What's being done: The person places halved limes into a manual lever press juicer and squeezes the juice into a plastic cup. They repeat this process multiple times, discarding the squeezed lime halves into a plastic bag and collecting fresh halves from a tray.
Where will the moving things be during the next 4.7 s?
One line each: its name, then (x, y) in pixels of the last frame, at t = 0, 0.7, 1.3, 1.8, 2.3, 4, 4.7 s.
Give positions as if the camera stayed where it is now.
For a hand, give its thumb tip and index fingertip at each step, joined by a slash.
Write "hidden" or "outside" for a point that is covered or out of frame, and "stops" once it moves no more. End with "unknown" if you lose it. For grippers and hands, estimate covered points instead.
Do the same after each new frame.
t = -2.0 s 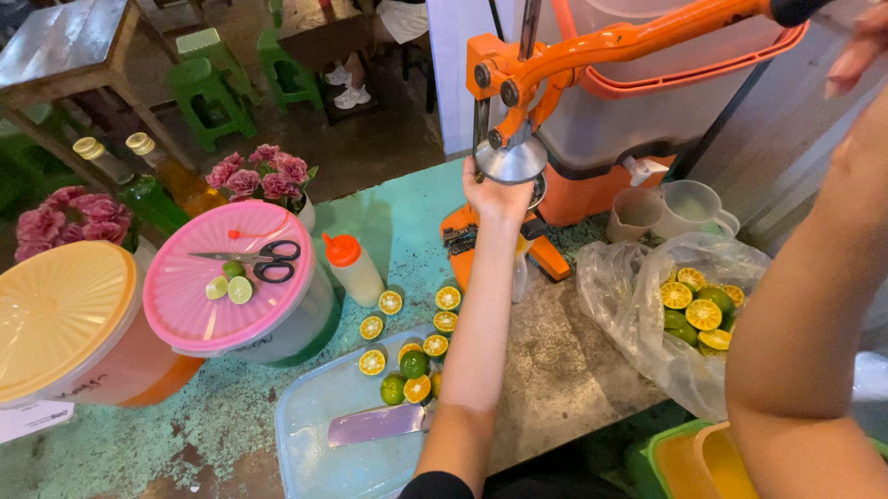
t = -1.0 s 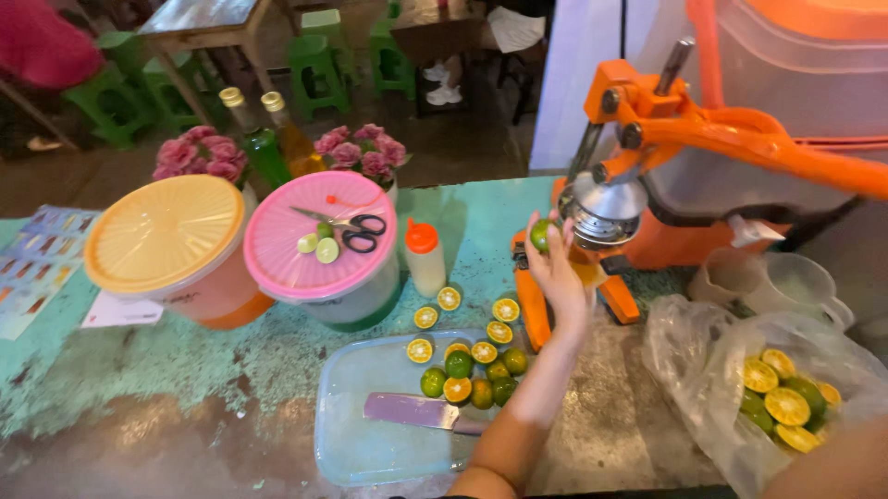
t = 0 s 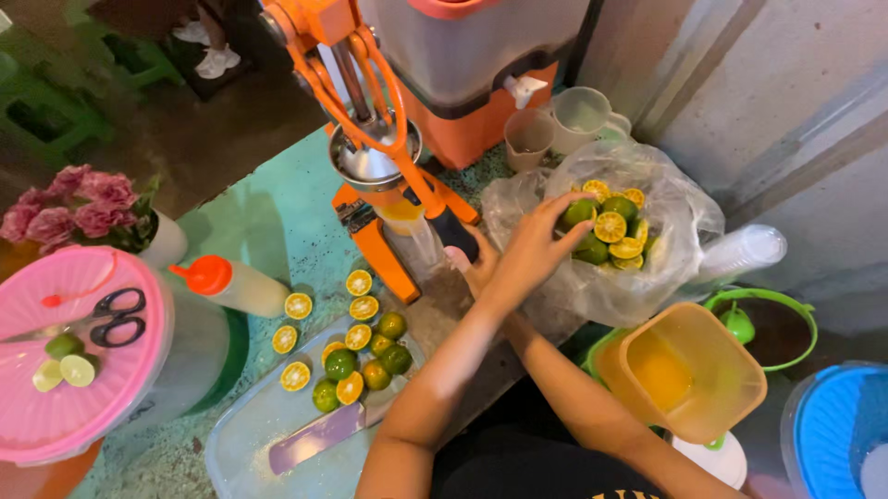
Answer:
orange juicer lever with black grip: (412, 173) (510, 154) (506, 149) (506, 150) (510, 153) outside (528, 161)
green lime half: (579, 212) (680, 262) stops
green lime half: (340, 365) (340, 365) (340, 365) (340, 365) (341, 331) hidden hidden
lime half with yellow flesh: (298, 305) (354, 257) (364, 248) (384, 250) stops
lime half with yellow flesh: (284, 338) (323, 287) (354, 281) (375, 276) stops
lime half with yellow flesh: (296, 376) (296, 376) (296, 376) (319, 342) (337, 316) (349, 306) (349, 306)
left hand: (588, 229)/(589, 198) (379, 255)/(365, 237) (395, 253)/(373, 237) (347, 298)/(334, 288) (384, 320)/(361, 298) (476, 129)/(407, 73) (405, 65)/(393, 36)
right hand: (448, 250)/(456, 229) (520, 237)/(526, 222) (515, 233)/(521, 217) (514, 232)/(520, 219) (518, 235)/(524, 220) (839, 115)/(874, 78) (533, 232)/(552, 226)

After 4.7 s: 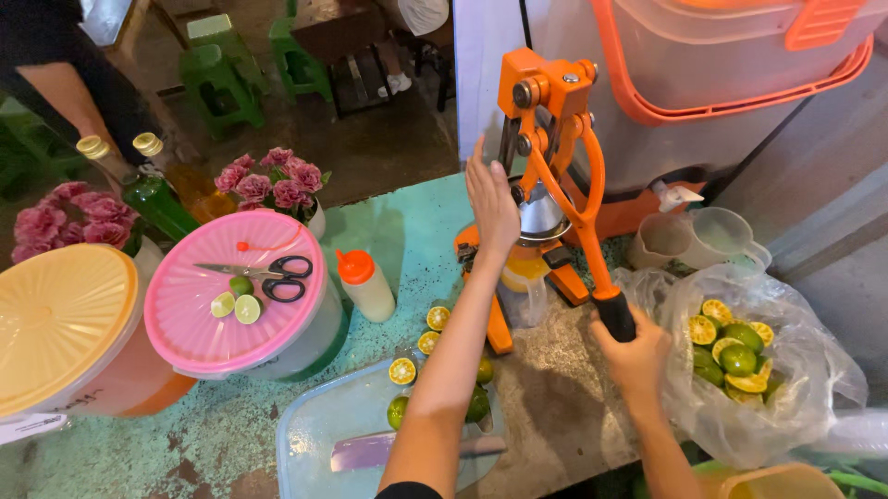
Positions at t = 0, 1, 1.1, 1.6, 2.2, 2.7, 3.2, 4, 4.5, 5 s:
orange juicer lever with black grip: (591, 249) (573, 244) (567, 243) (600, 244) (602, 251) (593, 249) (577, 237) (600, 249) (599, 246) (575, 241)
left hand: (494, 161)/(481, 136) (494, 159)/(483, 142) (494, 159)/(484, 142) (494, 157)/(482, 142) (499, 157)/(487, 143) (500, 164)/(485, 153) stops
right hand: (594, 315)/(611, 311) (568, 305)/(577, 313) (559, 299)/(566, 303) (600, 319)/(610, 329) (603, 327)/(614, 335) (591, 318)/(604, 331) (574, 305)/(581, 308) (585, 310)/(596, 317) (595, 318)/(607, 333) (570, 308)/(578, 319)

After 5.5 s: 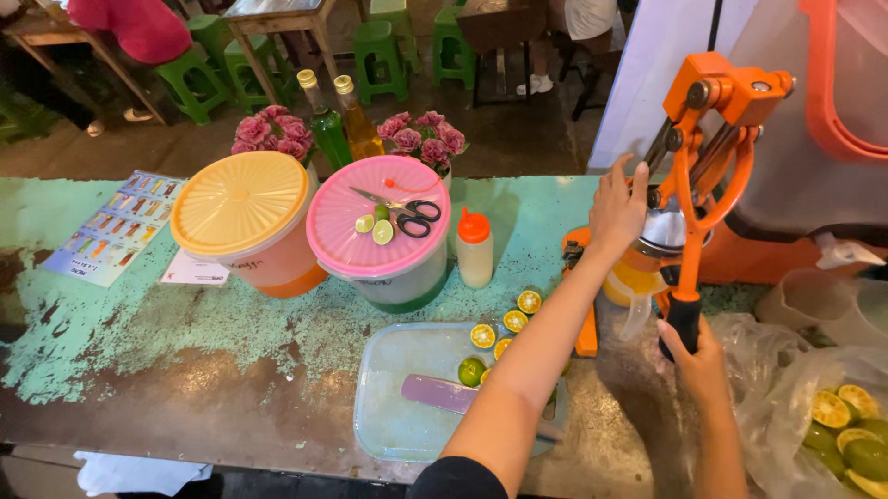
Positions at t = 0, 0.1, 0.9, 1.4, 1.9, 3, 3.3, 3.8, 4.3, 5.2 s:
orange juicer lever with black grip: (691, 261) (694, 266) outside outside outside (687, 255) (683, 259) (690, 261) (691, 258) outside
green lime half: hidden hidden hidden hidden hidden (561, 306) (561, 306) (560, 302) (556, 300) (648, 212)
left hand: (644, 170)/(627, 158) (640, 170)/(627, 159) (676, 228)/(658, 189) (682, 223)/(664, 191) (675, 249)/(670, 237) (887, 399)/outside (683, 368)/(705, 354) (545, 310)/(566, 298) (546, 314)/(560, 290) (667, 224)/(641, 190)
right hand: (659, 329)/(667, 325) (660, 339)/(692, 323) outside outside outside (669, 334)/(706, 321) (667, 337)/(700, 324) (669, 336)/(698, 324) (667, 335)/(698, 323) outside

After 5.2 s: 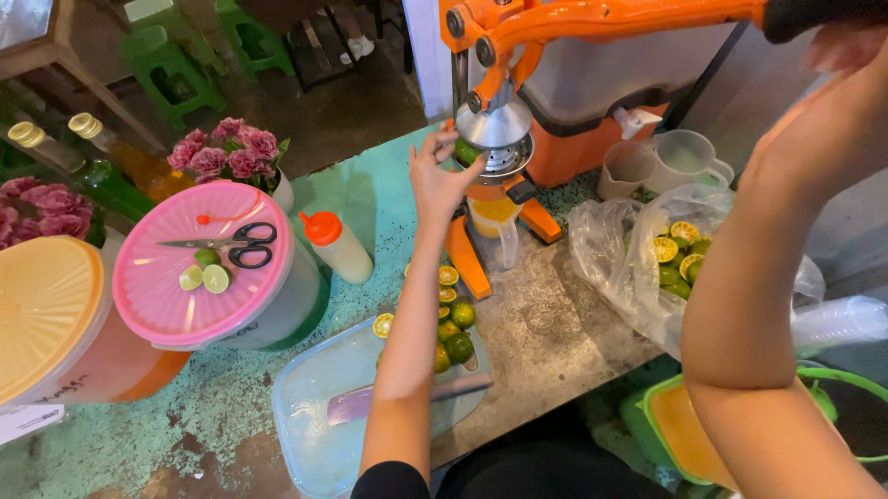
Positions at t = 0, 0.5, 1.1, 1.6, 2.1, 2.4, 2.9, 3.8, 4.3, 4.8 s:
orange juicer lever with black grip: (638, 14) (649, 75) (522, 183) (538, 187) (520, 185) (543, 187) (556, 191) (533, 185) (521, 178) (512, 179)
left hand: (487, 157)/(455, 133) (495, 157)/(452, 110) (453, 103)/(415, 76) (446, 105)/(418, 84) (443, 110)/(418, 89) (445, 113)/(421, 93) (440, 114)/(419, 96) (442, 114)/(415, 106) stops
right hand: outside/(850, 60) (846, 148)/(824, 164) (521, 236)/(536, 235) (540, 252)/(556, 253) (517, 243)/(529, 250) (543, 258)/(557, 269) (562, 264)/(582, 277) (532, 250)/(548, 264) (517, 241)/(532, 254) (507, 234)/(517, 244)

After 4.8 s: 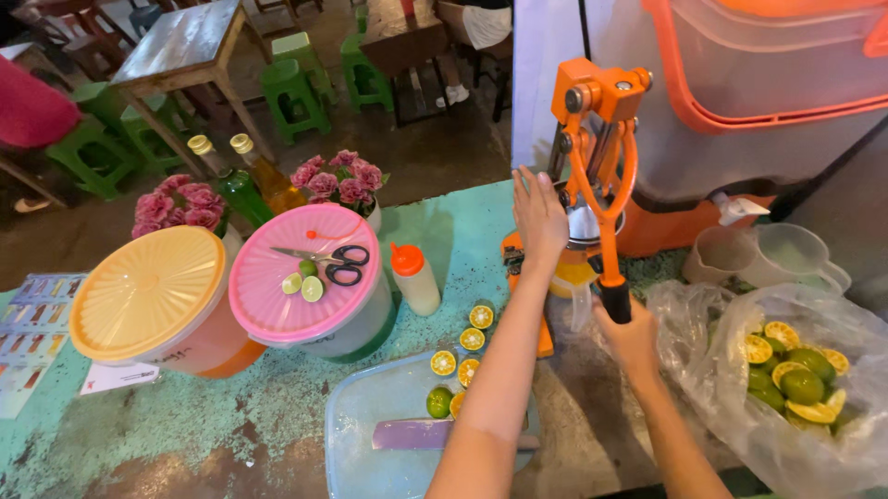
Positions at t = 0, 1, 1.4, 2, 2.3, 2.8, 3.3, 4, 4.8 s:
orange juicer lever with black grip: (609, 249) (679, 270) (798, 151) (794, 90) (796, 87) (793, 88) (823, 125) (603, 249) (614, 251)
green lime half: hidden hidden hidden hidden hidden hidden (549, 229) (720, 330) (863, 382)
left hand: (546, 177)/(521, 166) (549, 192)/(538, 165) (579, 222)/(563, 184) (546, 207)/(545, 188) (546, 184)/(577, 161) (550, 193)/(576, 169) (545, 233)/(534, 214) (676, 317)/(709, 308) (516, 337)/(518, 314)
right hand: (597, 304)/(605, 316) (705, 380)/(767, 363) outside outside outside outside outside (606, 330)/(632, 305) (608, 326)/(626, 305)

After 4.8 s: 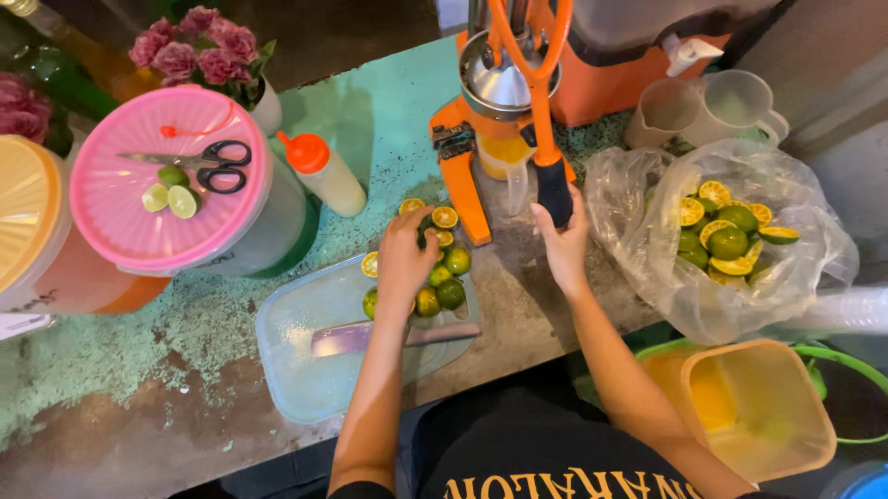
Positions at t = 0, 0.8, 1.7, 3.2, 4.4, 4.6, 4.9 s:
orange juicer lever with black grip: (542, 122) (543, 123) outside (541, 118) (550, 127) (540, 120) (573, 142)
green lime half: (441, 237) hidden (473, 80) hidden hidden hidden hidden
left hand: (435, 231)/(436, 206) (460, 280)/(450, 246) (481, 85)/(455, 60) (465, 22)/outside (460, 23)/outside (459, 22)/outside (456, 29)/(434, 1)
right hand: (534, 209)/(554, 184) (533, 212)/(553, 187) outside (527, 184)/(540, 177) (544, 202)/(556, 205) (532, 194)/(541, 195) (570, 222)/(585, 236)

